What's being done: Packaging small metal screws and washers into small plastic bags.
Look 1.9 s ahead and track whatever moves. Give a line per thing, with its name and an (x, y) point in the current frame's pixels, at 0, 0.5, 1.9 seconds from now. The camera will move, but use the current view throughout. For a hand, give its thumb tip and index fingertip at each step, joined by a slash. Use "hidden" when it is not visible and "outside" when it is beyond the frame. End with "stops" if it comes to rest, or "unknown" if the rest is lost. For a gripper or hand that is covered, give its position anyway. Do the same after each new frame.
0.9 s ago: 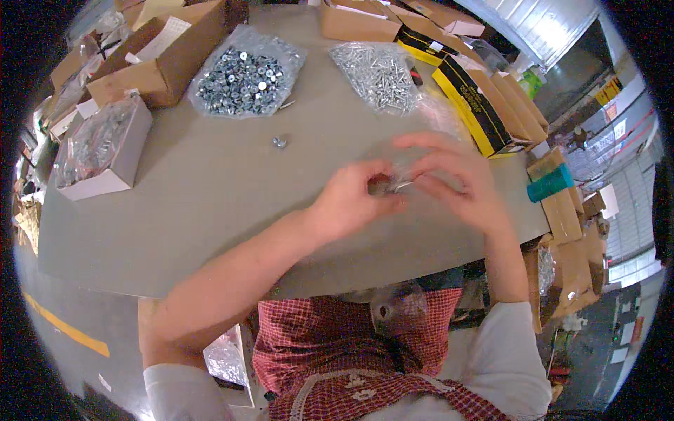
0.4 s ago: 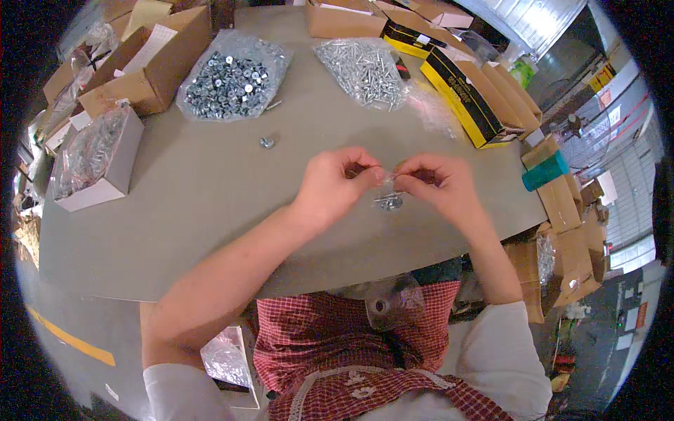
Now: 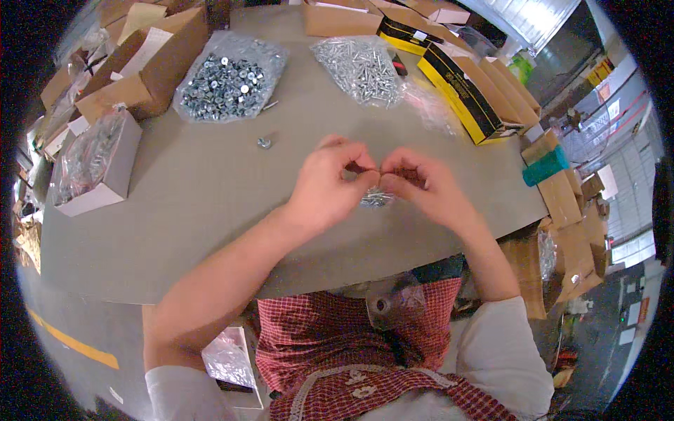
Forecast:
small clear bag of screws and washers: (377, 192) (400, 225) hidden
left hand: (373, 179)/(368, 172) (384, 209)/(379, 202) (367, 172)/(363, 170)
right hand: (388, 182)/(388, 174) (422, 235)/(420, 230) (429, 117)/(432, 126)

